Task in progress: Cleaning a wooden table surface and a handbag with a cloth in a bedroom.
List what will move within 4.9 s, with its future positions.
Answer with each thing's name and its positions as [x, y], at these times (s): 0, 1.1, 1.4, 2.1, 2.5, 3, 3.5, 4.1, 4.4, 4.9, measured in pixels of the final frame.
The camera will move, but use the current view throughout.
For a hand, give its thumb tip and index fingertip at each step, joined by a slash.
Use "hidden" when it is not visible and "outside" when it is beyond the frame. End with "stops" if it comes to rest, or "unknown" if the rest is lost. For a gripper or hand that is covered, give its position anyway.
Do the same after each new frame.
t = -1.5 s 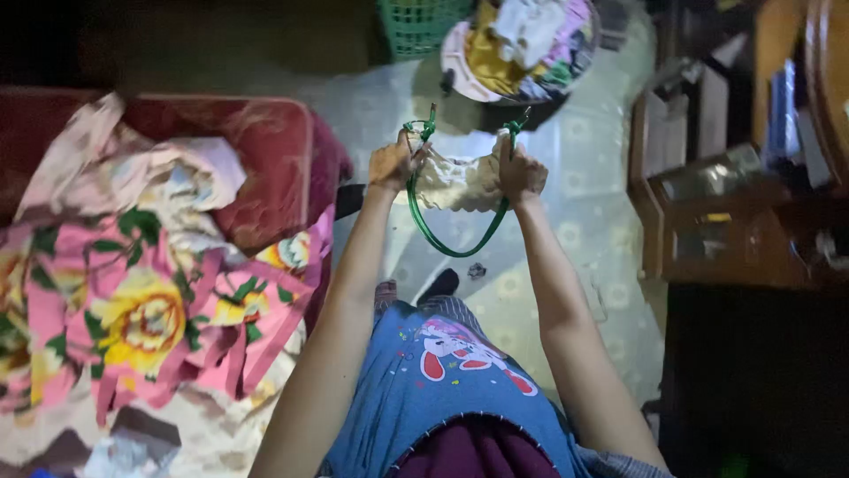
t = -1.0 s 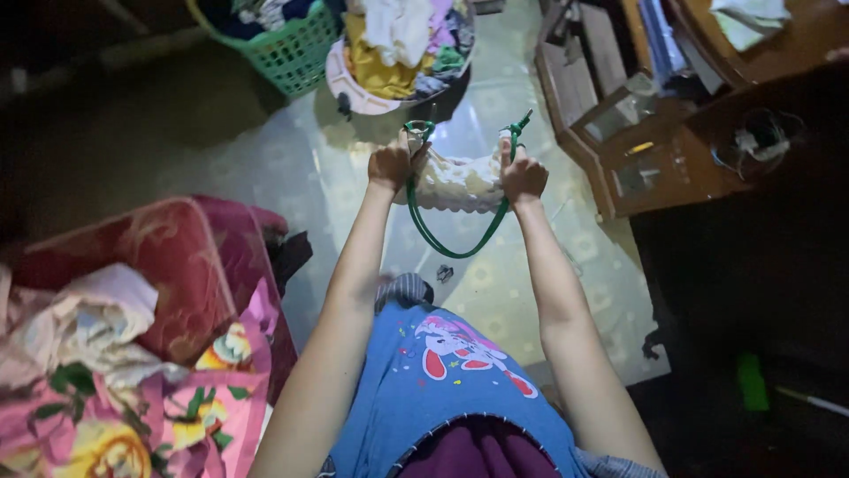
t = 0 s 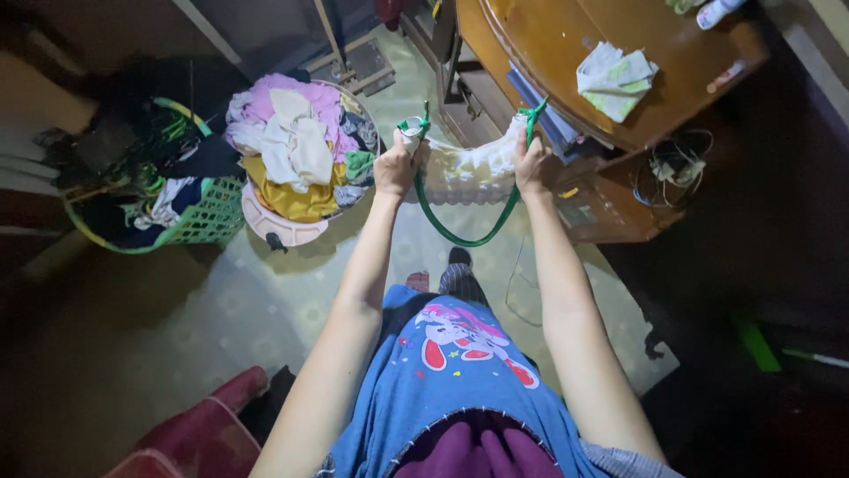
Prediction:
white puffy handbag with green strap: [467, 173] outside outside outside outside outside outside [551, 15] [550, 7] [537, 53]
left hand: [426, 143]/[401, 134] outside outside outside outside outside outside outside outside [477, 56]/[459, 35]
right hand: [522, 129]/[526, 143] outside outside outside outside outside outside outside outside [569, 4]/outside

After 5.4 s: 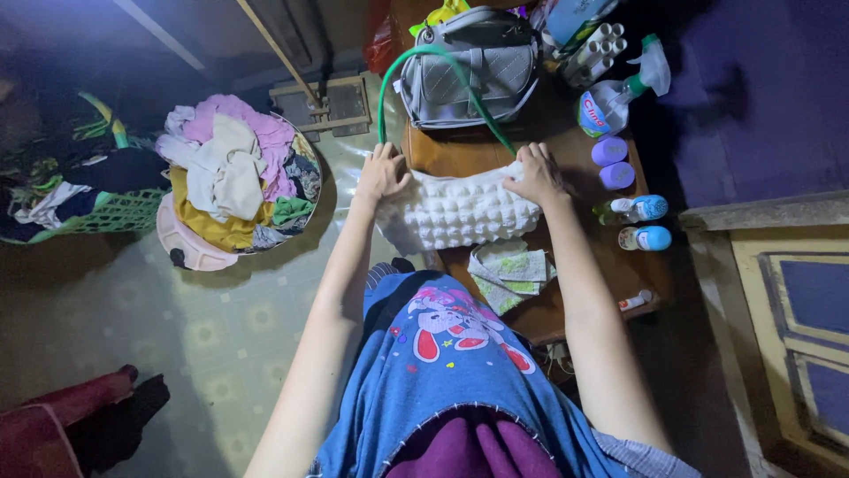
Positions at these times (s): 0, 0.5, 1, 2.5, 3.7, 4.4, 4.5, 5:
white puffy handbag with green strap: [459, 210] [458, 162] [443, 171] [476, 151] [472, 123] [469, 133] stops
left hand: [409, 176]/[401, 161] [409, 150]/[399, 120] [379, 157]/[376, 142] [417, 109]/[394, 82] [417, 95]/[380, 68] [448, 148]/[415, 106] [446, 143]/[415, 101] [442, 140]/[414, 99]
right hand: [506, 177]/[520, 160] [511, 143]/[528, 115] [507, 166]/[508, 149] [548, 106]/[571, 109] [531, 85]/[572, 59] [498, 126]/[528, 89] [496, 124]/[527, 88] [492, 129]/[525, 94]

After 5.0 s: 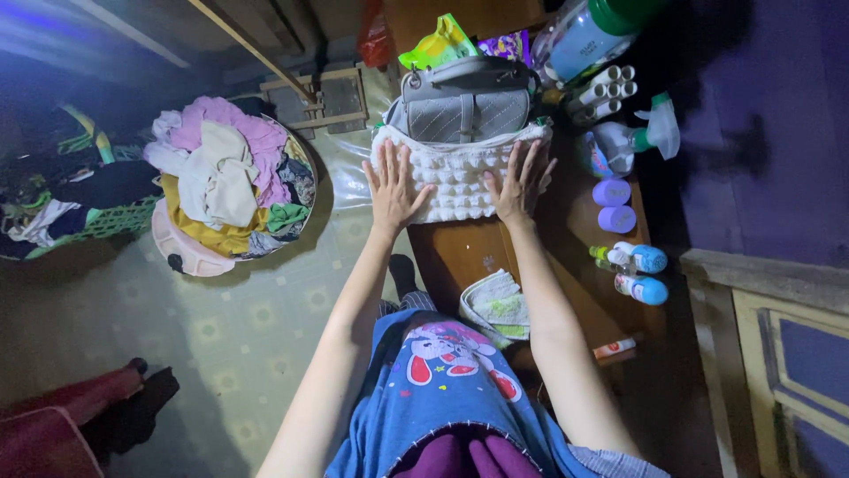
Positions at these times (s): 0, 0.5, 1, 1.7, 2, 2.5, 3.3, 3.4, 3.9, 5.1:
white and green cloth: [495, 307] [495, 307] [495, 307] [495, 307] [495, 307] [495, 307] [495, 307] [495, 307] [501, 305] [508, 325]
left hand: [432, 185]/[402, 146] [431, 215]/[407, 172] [409, 202]/[420, 172] [416, 195]/[387, 159] [385, 162]/[375, 149] [385, 156]/[370, 137] [432, 224]/[422, 192] [436, 244]/[430, 212] [447, 301]/[435, 269] [448, 305]/[437, 275]
right hand: [485, 173]/[521, 140] [475, 201]/[515, 168] [491, 189]/[520, 158] [505, 182]/[555, 157] [538, 144]/[557, 140] [533, 149]/[555, 140] [490, 210]/[513, 180] [504, 224]/[526, 197] [487, 316]/[498, 288] [497, 332]/[501, 306]

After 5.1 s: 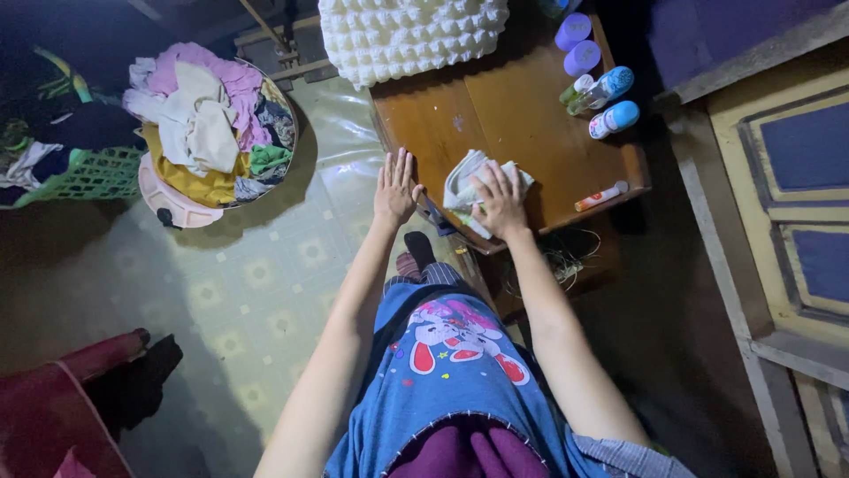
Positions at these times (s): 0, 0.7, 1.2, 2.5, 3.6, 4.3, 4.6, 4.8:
white and green cloth: [484, 193] [535, 168] [465, 153] [459, 141] [470, 145] [470, 145] hidden hidden
left hand: [423, 185]/[407, 152] [423, 184]/[409, 152] [407, 172]/[403, 142] [400, 178]/[384, 145] [284, 350]/[245, 346] [253, 461]/outside outside outside
right hand: [475, 203]/[475, 174] [523, 162]/[551, 146] [454, 165]/[455, 135] [453, 154]/[440, 127] [288, 321]/[255, 305] [233, 420]/[192, 425] [185, 445]/[143, 452] [146, 468]/outside

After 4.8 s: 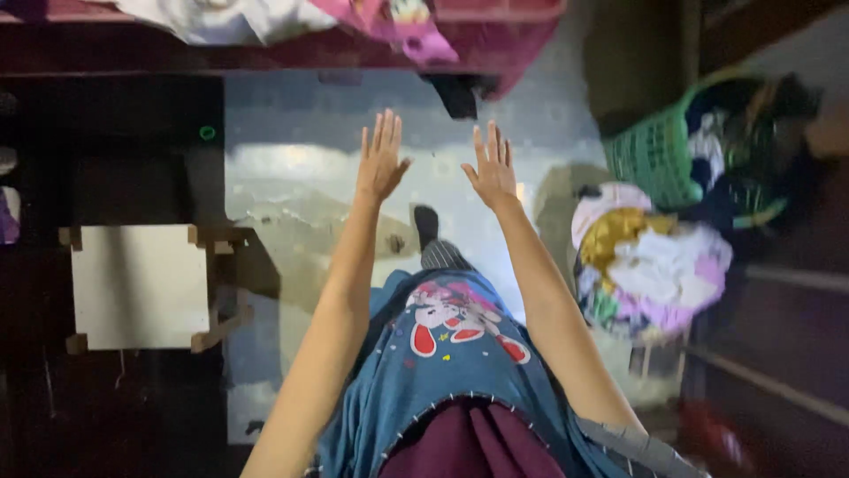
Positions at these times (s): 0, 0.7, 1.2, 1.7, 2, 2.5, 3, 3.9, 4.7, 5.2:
small light blue pouch: hidden hidden outside outside outside outside outside outside outside [576, 63]
left hand: [413, 158]/[394, 116] [352, 37]/outside outside outside outside outside outside outside outside [569, 65]/[593, 39]
right hand: [462, 164]/[477, 126] [399, 35]/outside outside outside outside outside outside outside outside [586, 105]/[580, 106]

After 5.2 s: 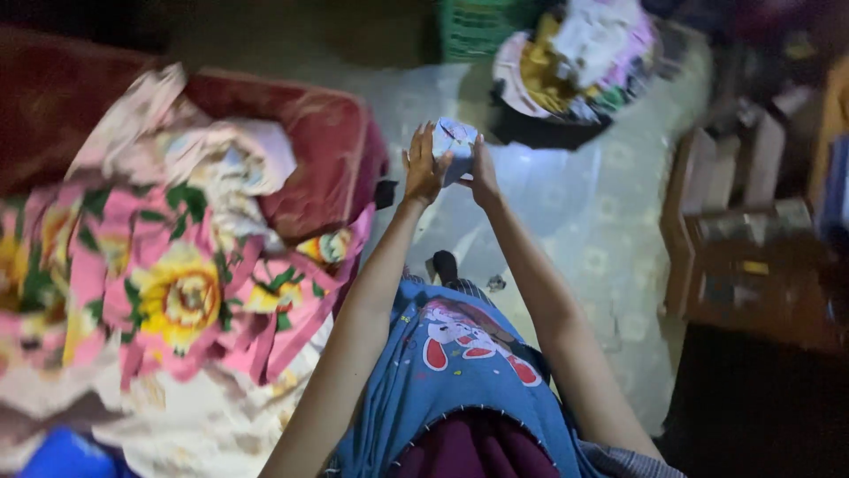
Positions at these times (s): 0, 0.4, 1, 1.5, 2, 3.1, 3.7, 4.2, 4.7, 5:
small light blue pouch: [455, 147] [570, 147] [711, 175] outside outside outside outside outside outside outside
left hand: [455, 153]/[429, 123] [565, 132]/[557, 114] [719, 168]/[717, 144] outside outside outside outside outside outside outside
right hand: [482, 138]/[470, 135] [593, 154]/[590, 150] [713, 185]/[715, 190] [844, 190]/[841, 200] outside outside outside outside outside outside

